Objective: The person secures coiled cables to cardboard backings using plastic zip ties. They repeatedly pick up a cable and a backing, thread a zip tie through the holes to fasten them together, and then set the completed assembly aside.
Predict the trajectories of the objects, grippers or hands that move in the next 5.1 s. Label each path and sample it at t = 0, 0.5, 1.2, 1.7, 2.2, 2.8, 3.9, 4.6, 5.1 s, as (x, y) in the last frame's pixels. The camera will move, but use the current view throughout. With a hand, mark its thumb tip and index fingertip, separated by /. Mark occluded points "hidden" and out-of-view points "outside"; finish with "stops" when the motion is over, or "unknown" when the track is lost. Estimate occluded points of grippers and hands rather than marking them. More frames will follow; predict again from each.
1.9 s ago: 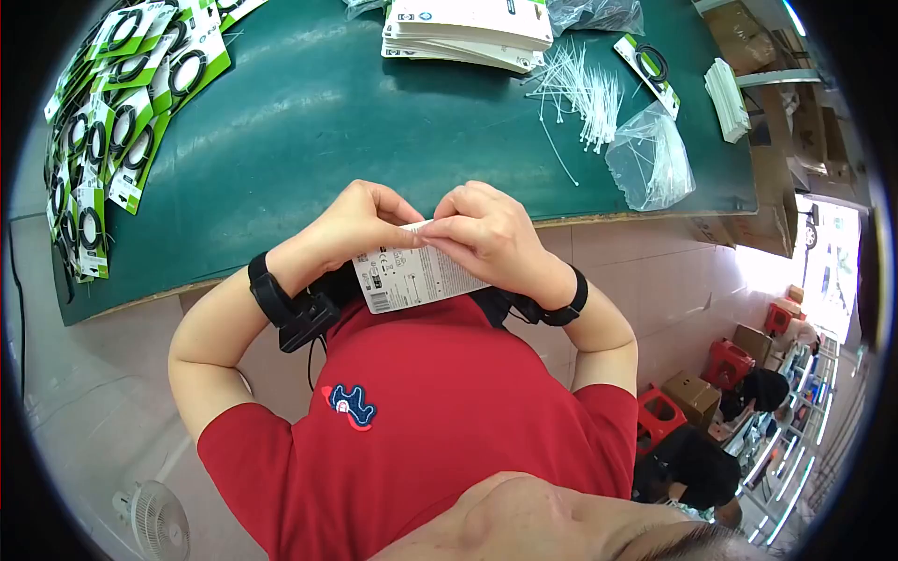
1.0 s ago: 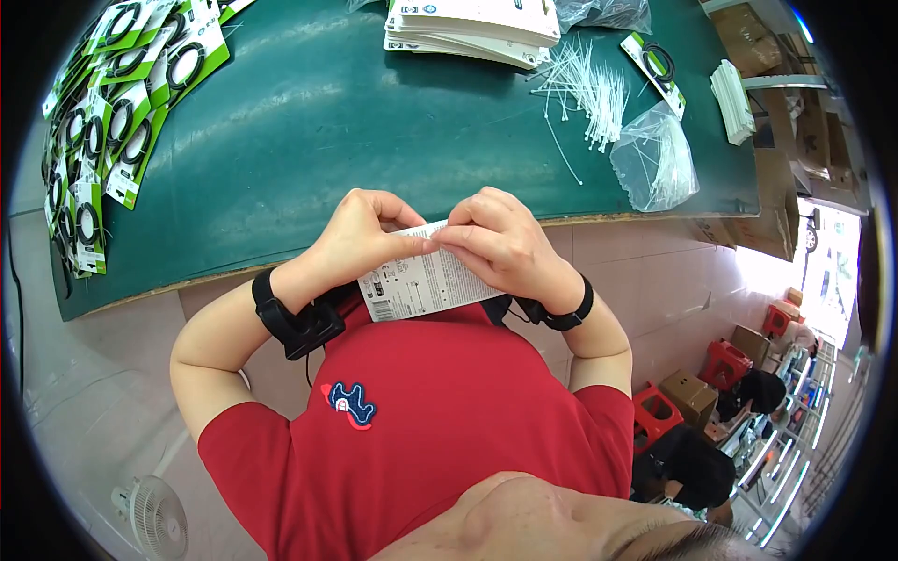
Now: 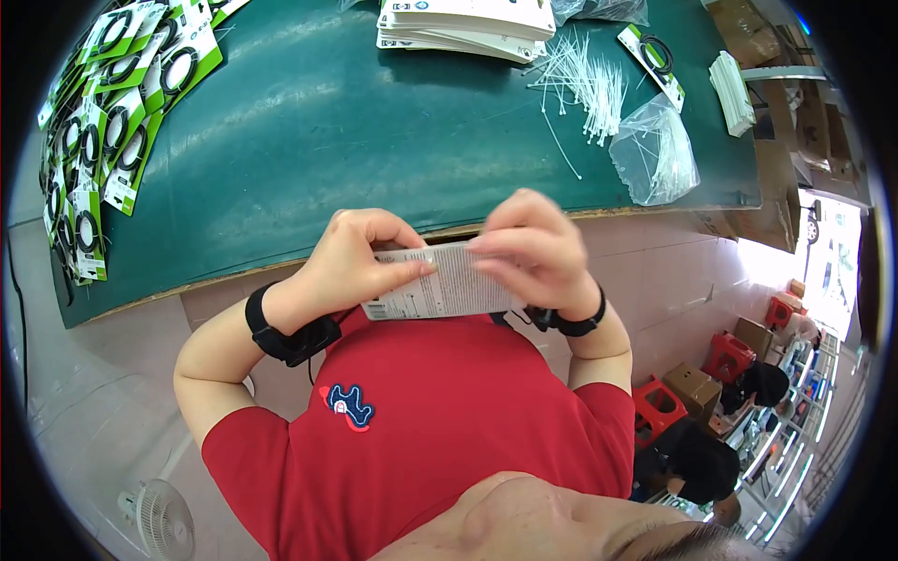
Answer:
green and white cardboard backing: (446, 279) (464, 316) (470, 296) (460, 292) (466, 292) (471, 289) (471, 294) (485, 318) (480, 349)
coiled black cable: hidden (446, 280) (445, 270) (440, 251) (442, 248) (444, 245) hidden (458, 288) (447, 298)
white zip tie: hidden hidden (471, 243) (451, 245) (447, 250) (449, 255) hidden (452, 299) (468, 313)
left hand: (425, 271)/(416, 250) (424, 321)/(440, 317) (428, 287)/(434, 276) (426, 288)/(426, 271) (432, 287)/(430, 274) (437, 285)/(437, 273) (458, 276)/(451, 264) (434, 309)/(452, 303) (436, 340)/(456, 343)
right hand: (476, 254)/(473, 244) (462, 296)/(455, 295) (462, 252)/(465, 242) (454, 238)/(454, 226) (449, 241)/(448, 234) (462, 270)/(457, 252) (484, 270)/(477, 258) (471, 290)/(456, 292) (470, 312)/(462, 311)

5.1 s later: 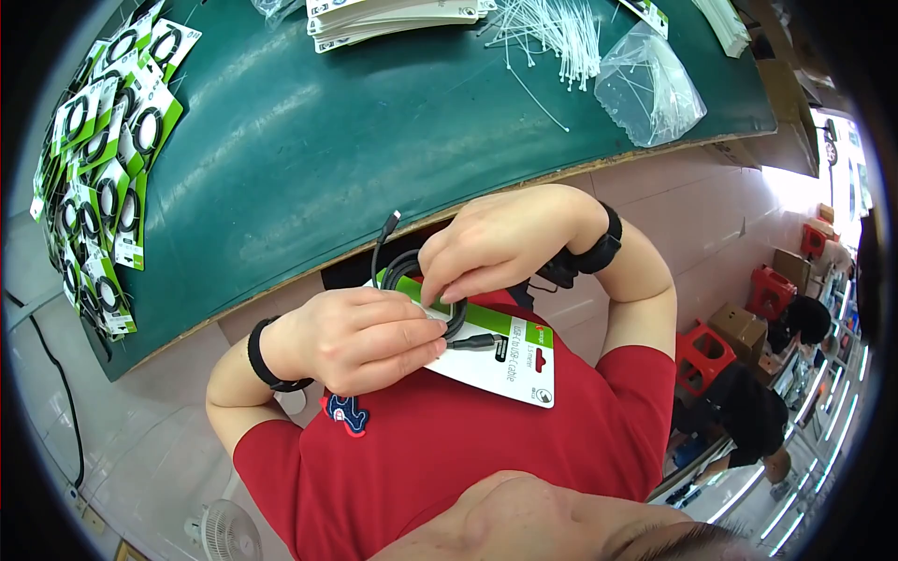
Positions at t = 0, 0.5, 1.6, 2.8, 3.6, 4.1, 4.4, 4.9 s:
green and white cardboard backing: (466, 344) (456, 296) (448, 293) (450, 295) (451, 277) (449, 281) (451, 288) (450, 304)
coiled black cable: (422, 296) (418, 262) (404, 257) (404, 259) hidden hidden hidden (409, 261)
white zip tie: (452, 306) (451, 230) (418, 262) (416, 264) hidden hidden hidden (416, 266)
left hand: (419, 341)/(437, 342) (400, 293)/(415, 283) (406, 290)/(398, 276) (401, 292)/(394, 275) (408, 274)/(398, 256) (404, 277)/(394, 258) (403, 282)/(393, 262) (404, 294)/(395, 279)
right hand: (452, 304)/(447, 304) (447, 259)/(445, 255) (429, 257)/(420, 254) (434, 270)/(425, 257) (436, 271)/(421, 249) (436, 268)/(422, 246) (437, 268)/(422, 248) (430, 266)/(420, 259)

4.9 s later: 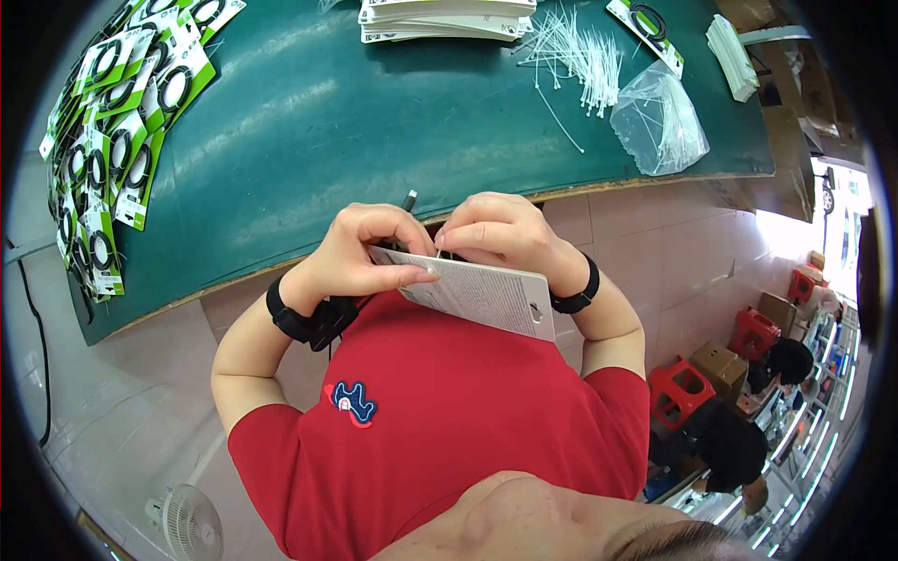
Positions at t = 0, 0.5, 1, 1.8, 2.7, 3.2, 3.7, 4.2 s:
green and white cardboard backing: (467, 293) (467, 305) (466, 317) (464, 313) (458, 301) (456, 296) (469, 286) hidden
coiled black cable: (432, 247) (431, 256) (429, 266) (428, 264) (429, 268) (427, 258) (423, 236) hidden
white zip tie: (439, 252) (432, 266) (436, 286) (435, 289) (431, 277) (434, 263) hidden hidden
right hand: (452, 254)/(445, 245) (454, 262)/(448, 260) (456, 271)/(448, 264) (461, 284)/(449, 276) (461, 270)/(447, 257) (451, 260)/(443, 248) (463, 274)/(458, 255) (467, 286)/(463, 265)

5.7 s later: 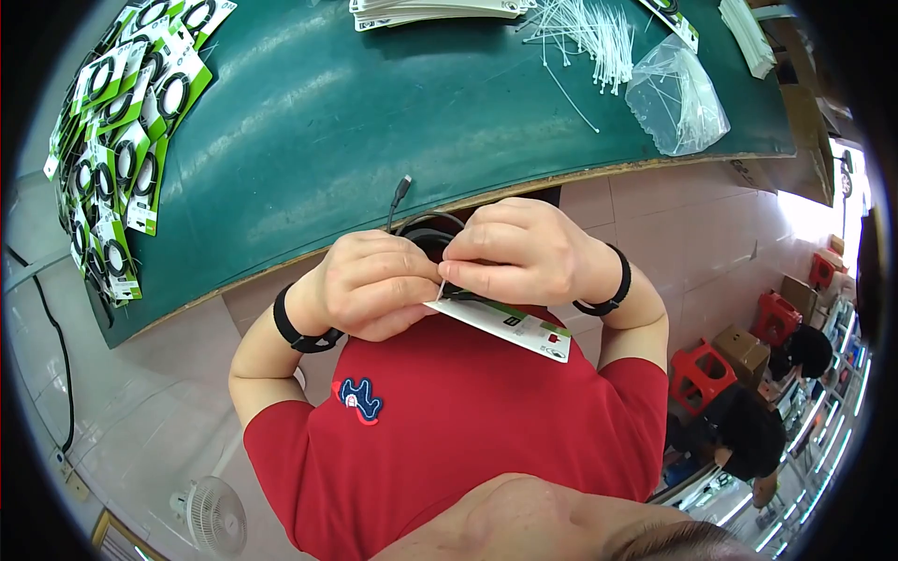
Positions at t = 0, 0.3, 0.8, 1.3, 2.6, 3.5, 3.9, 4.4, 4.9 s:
green and white cardboard backing: (481, 317) (482, 319) (481, 307) (483, 290) (424, 131) (429, 177) (439, 171) (435, 141) (424, 142)
coiled black cable: (432, 255) (435, 257) (435, 254) (431, 242) hidden (381, 166) (395, 158) (404, 139) (409, 139)
white zip tie: (442, 288) (443, 292) (434, 296) (438, 280) (395, 162) (401, 192) (416, 200) (438, 198) (430, 205)
left hand: (429, 296)/(429, 290) (429, 300)/(429, 293) (426, 296)/(426, 288) (431, 283)/(429, 274) (384, 146)/(368, 133) (388, 210)/(381, 199) (394, 211)/(388, 200) (411, 199)/(417, 184) (410, 191)/(410, 173)
right hand: (465, 277)/(456, 268) (469, 282)/(461, 274) (465, 288)/(451, 275) (465, 278)/(449, 258) (426, 199)/(422, 195) (422, 225)/(412, 214) (433, 228)/(421, 219) (514, 156)/(506, 140) (449, 183)/(433, 166)

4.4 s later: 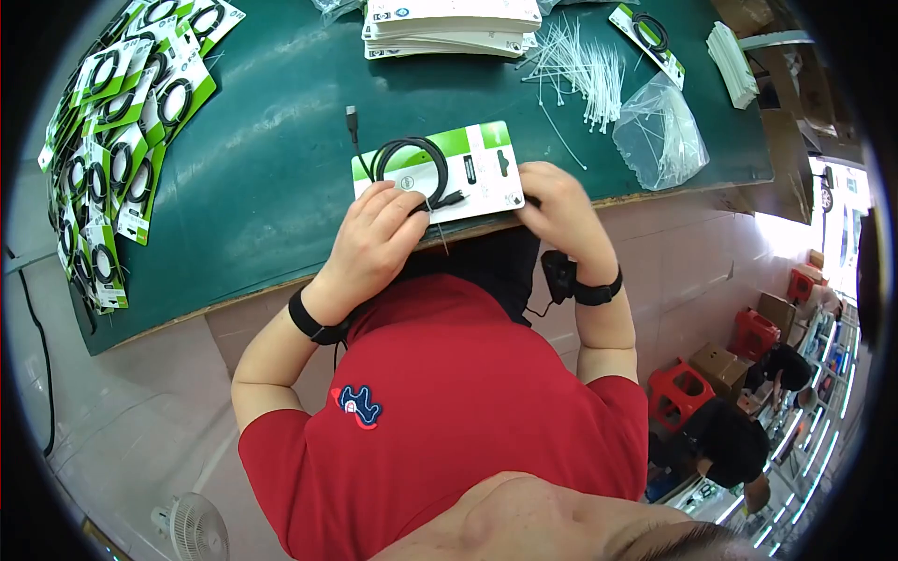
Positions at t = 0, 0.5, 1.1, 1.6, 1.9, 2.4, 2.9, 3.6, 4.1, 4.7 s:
green and white cardboard backing: (438, 175) (427, 176) (429, 176) (404, 209) (405, 213) (415, 225) (420, 248) (409, 166) (407, 163) (405, 158)
coiled black cable: (410, 173) (413, 172) (416, 173) (413, 201) (414, 203) (416, 211) (416, 236) (409, 182) (407, 178) (404, 174)
white zip tie: (439, 230) (431, 237) (429, 233) (377, 265) (372, 269) (407, 262) (420, 273) (413, 200) (416, 207) (411, 201)
left hand: (413, 230)/(420, 217) (412, 222)/(414, 205) (400, 185)/(404, 162) (393, 186)/(411, 159) (391, 190)/(414, 163) (402, 192)/(410, 172) (397, 219)/(395, 197) (394, 184)/(399, 169) stops
right hand: (509, 192)/(504, 177) (448, 216)/(435, 199) (443, 212)/(438, 201) (426, 186)/(425, 160) (426, 187)/(430, 165) (430, 187)/(429, 173) (428, 211)/(423, 195) (427, 180)/(420, 167) stops

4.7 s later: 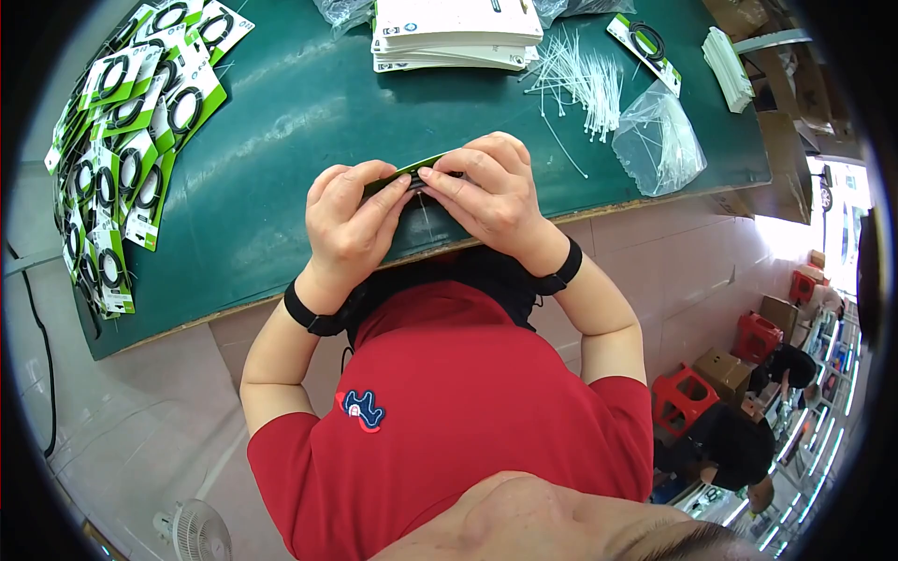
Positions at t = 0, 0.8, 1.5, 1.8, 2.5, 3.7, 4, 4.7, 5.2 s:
green and white cardboard backing: (417, 168) (440, 166) (445, 165) (441, 165) (446, 169) (446, 193) (447, 196) (435, 201) (436, 201)
coiled black cable: (415, 184) (425, 178) (428, 179) (425, 179) (432, 185) (430, 208) (432, 216) (436, 226) (438, 225)
white zip tie: (422, 209) (428, 214) (434, 216) (430, 216) (425, 216) (427, 218) (423, 191) stops
white zip tie: (561, 144) (554, 132) (567, 149) (548, 126) (511, 127) (456, 125) (459, 131) (432, 145) (431, 153)
left hand: (402, 192)/(405, 177) (396, 190)/(403, 176) (398, 187)/(403, 179) (397, 186)/(402, 178) (400, 193)/(403, 185) (401, 214)/(406, 206) (400, 225)/(408, 214) (405, 229)/(407, 227) (405, 230)/(405, 226)
right hand: (435, 188)/(429, 175) (569, 151)/(573, 149) (569, 146)/(562, 143) (552, 140)/(544, 130) (525, 77)/(530, 80) (450, 105)/(457, 110) (454, 106)/(470, 113) (417, 139)/(440, 146) (416, 149)/(438, 156)

